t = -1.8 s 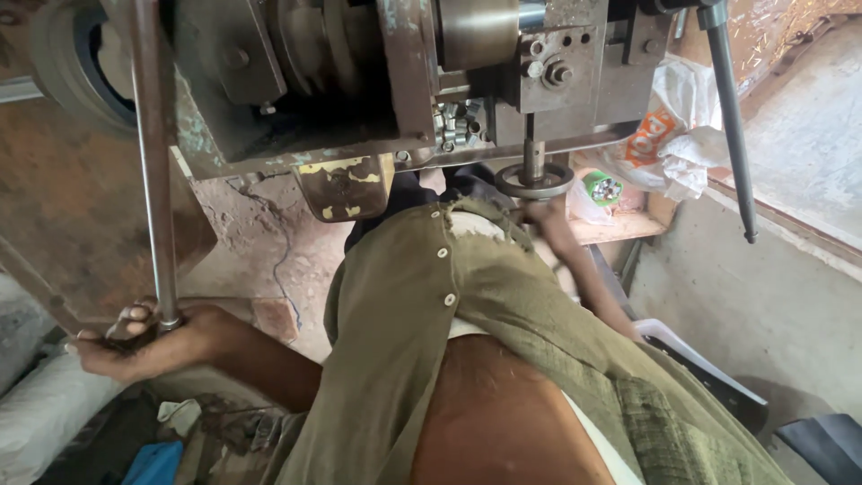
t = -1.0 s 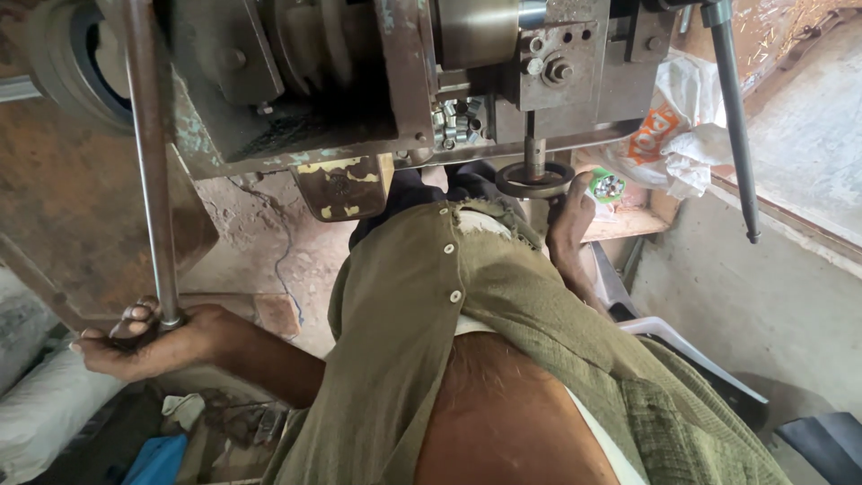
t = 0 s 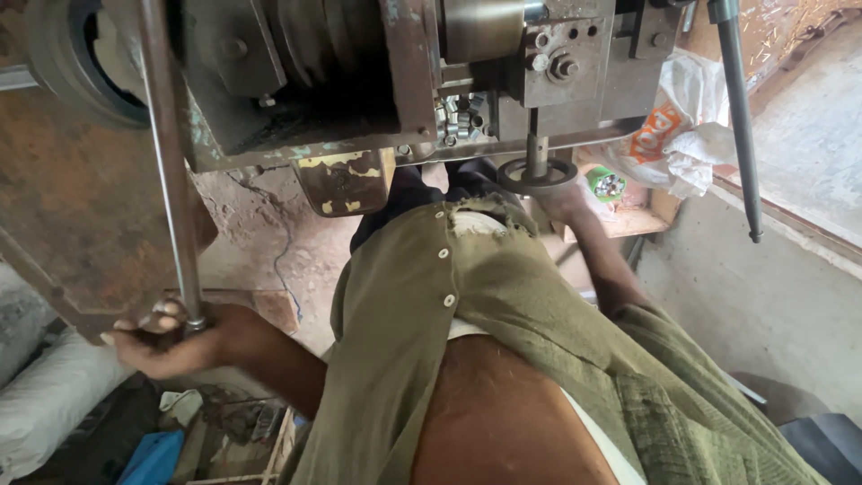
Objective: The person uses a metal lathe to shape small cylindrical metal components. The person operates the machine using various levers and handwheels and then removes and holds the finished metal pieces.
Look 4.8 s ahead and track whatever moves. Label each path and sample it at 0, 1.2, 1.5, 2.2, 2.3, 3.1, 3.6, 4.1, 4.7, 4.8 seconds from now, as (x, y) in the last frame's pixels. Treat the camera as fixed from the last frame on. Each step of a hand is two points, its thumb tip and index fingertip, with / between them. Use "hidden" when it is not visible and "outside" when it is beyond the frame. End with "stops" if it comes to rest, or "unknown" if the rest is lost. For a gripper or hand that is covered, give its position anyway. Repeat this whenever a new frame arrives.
left hand: (172, 305)/(136, 337) (96, 348)/(98, 315) (119, 351)/(93, 318) (158, 302)/(118, 335) (183, 295)/(133, 335) (94, 355)/(86, 317) (108, 360)/(93, 317) (106, 355)/(86, 319) (107, 360)/(83, 325) (100, 355)/(93, 317)
right hand: (521, 183)/(514, 172) (598, 173)/(556, 187) (579, 175)/(551, 188) (512, 190)/(509, 175) (534, 182)/(521, 175) (564, 179)/(540, 190) (602, 169)/(566, 193) (556, 173)/(548, 168) (519, 193)/(520, 181) (519, 202)/(523, 185)

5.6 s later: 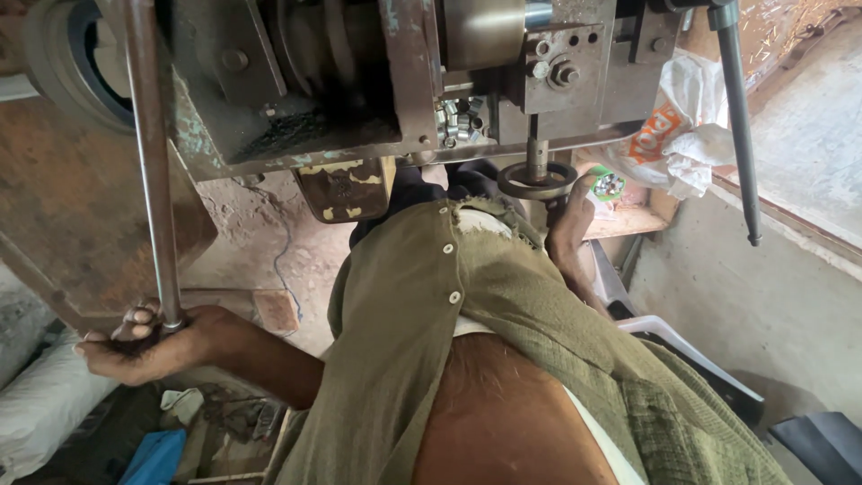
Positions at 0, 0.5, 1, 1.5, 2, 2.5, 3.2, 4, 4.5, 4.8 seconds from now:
left hand: (93, 364)/(90, 328) (104, 375)/(95, 333) (149, 330)/(111, 347) (102, 370)/(87, 332) (107, 370)/(84, 342) (94, 374)/(83, 337) (117, 359)/(91, 342) (92, 368)/(89, 332) stops
right hand: (594, 177)/(551, 190) (511, 186)/(517, 187) (498, 208)/(501, 194) (536, 204)/(528, 201) (568, 182)/(540, 181) (590, 176)/(554, 191) (495, 200)/(491, 184) (499, 205)/(502, 184) (594, 178)/(552, 185) (575, 179)/(546, 192)

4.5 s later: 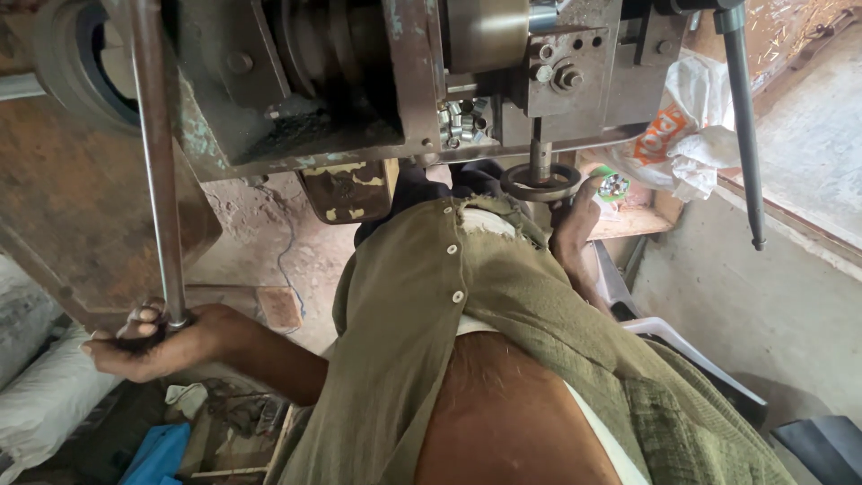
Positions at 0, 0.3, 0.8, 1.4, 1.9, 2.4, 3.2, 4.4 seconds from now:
left hand: (108, 367)/(94, 329) (105, 366)/(98, 331) (110, 360)/(106, 323) (98, 362)/(99, 327) (89, 355)/(98, 329) (89, 356)/(98, 330) (133, 365)/(115, 326) (95, 354)/(90, 328)
right hand: (601, 178)/(558, 184) (582, 179)/(552, 192) (557, 206)/(544, 202) (532, 204)/(536, 179) (560, 185)/(543, 198) (597, 176)/(559, 194) (524, 188)/(523, 181) (598, 180)/(560, 197)

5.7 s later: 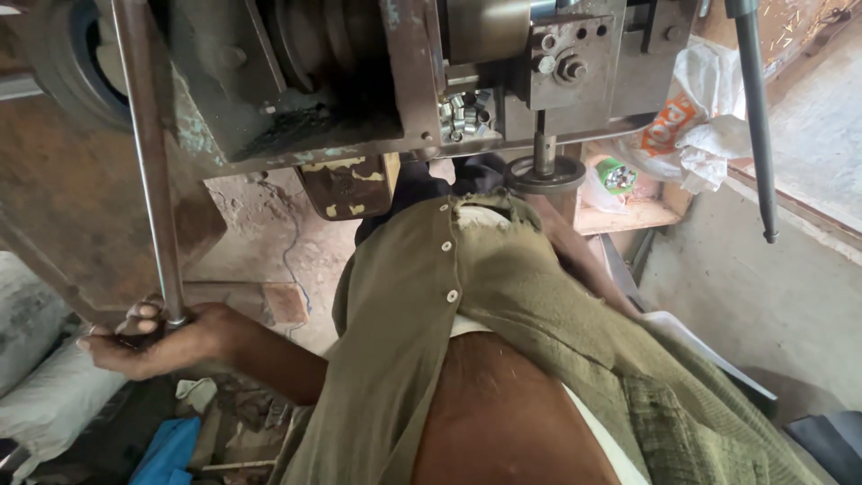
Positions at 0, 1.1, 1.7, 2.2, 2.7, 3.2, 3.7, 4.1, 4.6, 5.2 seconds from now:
right hand: (515, 200)/(517, 182) (602, 171)/(565, 191) (563, 192)/(553, 185) (511, 185)/(507, 171) (516, 194)/(513, 186) (601, 174)/(562, 181) (505, 192)/(509, 179) (530, 212)/(525, 205) (517, 201)/(520, 182) (579, 178)/(552, 176)

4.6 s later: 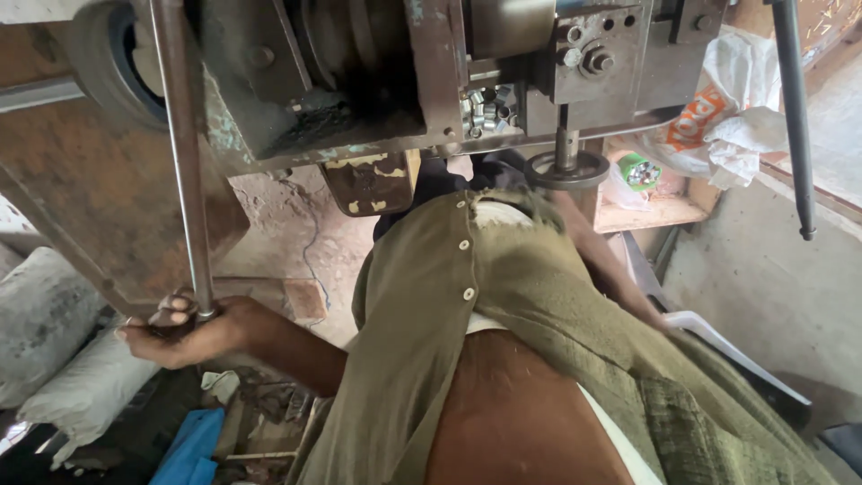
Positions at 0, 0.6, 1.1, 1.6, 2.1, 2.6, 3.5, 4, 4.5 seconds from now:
long steel lever: (186, 160) (182, 159) (179, 159) (173, 159) (185, 162) (175, 161) (176, 155) (176, 156) (169, 150)
left hand: (126, 342)/(141, 322) (131, 351)/(139, 318) (134, 353)/(136, 319) (127, 350)/(133, 317) (154, 348)/(145, 312) (122, 347)/(134, 321) (130, 347)/(132, 312) (131, 345)/(130, 314) (124, 342)/(116, 315)
right hand: (537, 193)/(539, 173) (602, 170)/(573, 167) (634, 164)/(591, 193) (565, 161)/(563, 152) (543, 174)/(534, 166) (529, 183)/(531, 168) (588, 166)/(566, 188) (553, 209)/(537, 202) (532, 191)/(537, 177)

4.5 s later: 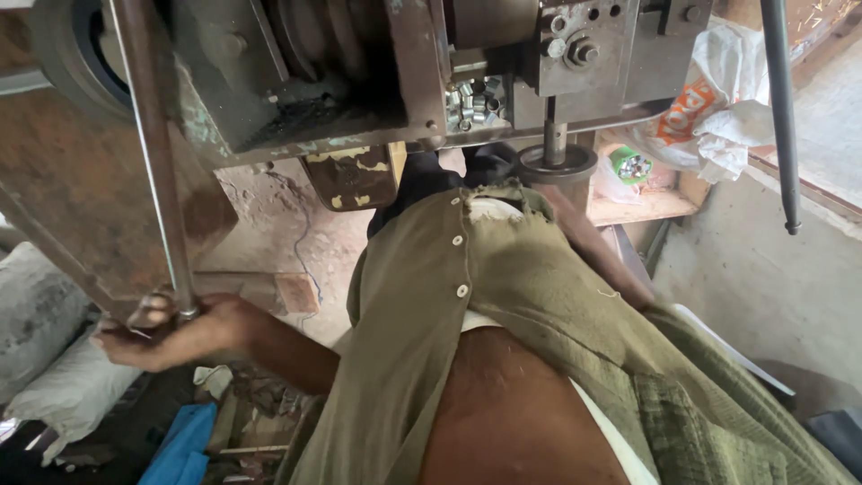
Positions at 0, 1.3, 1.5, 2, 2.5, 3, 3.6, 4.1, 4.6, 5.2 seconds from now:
left hand: (116, 350)/(107, 323) (121, 347)/(123, 322) (120, 344)/(126, 321) (124, 355)/(122, 326) (113, 355)/(122, 327) (134, 360)/(112, 328) (137, 361)/(117, 327) (114, 352)/(122, 324) (130, 352)/(131, 322) (120, 361)/(117, 326)
right hand: (527, 192)/(531, 178) (627, 162)/(582, 188) (545, 173)/(540, 182) (526, 194)/(523, 185) (543, 195)/(541, 185) (589, 158)/(559, 177) (626, 159)/(583, 187) (569, 169)/(564, 162) (542, 173)/(543, 163) (530, 192)/(528, 183)

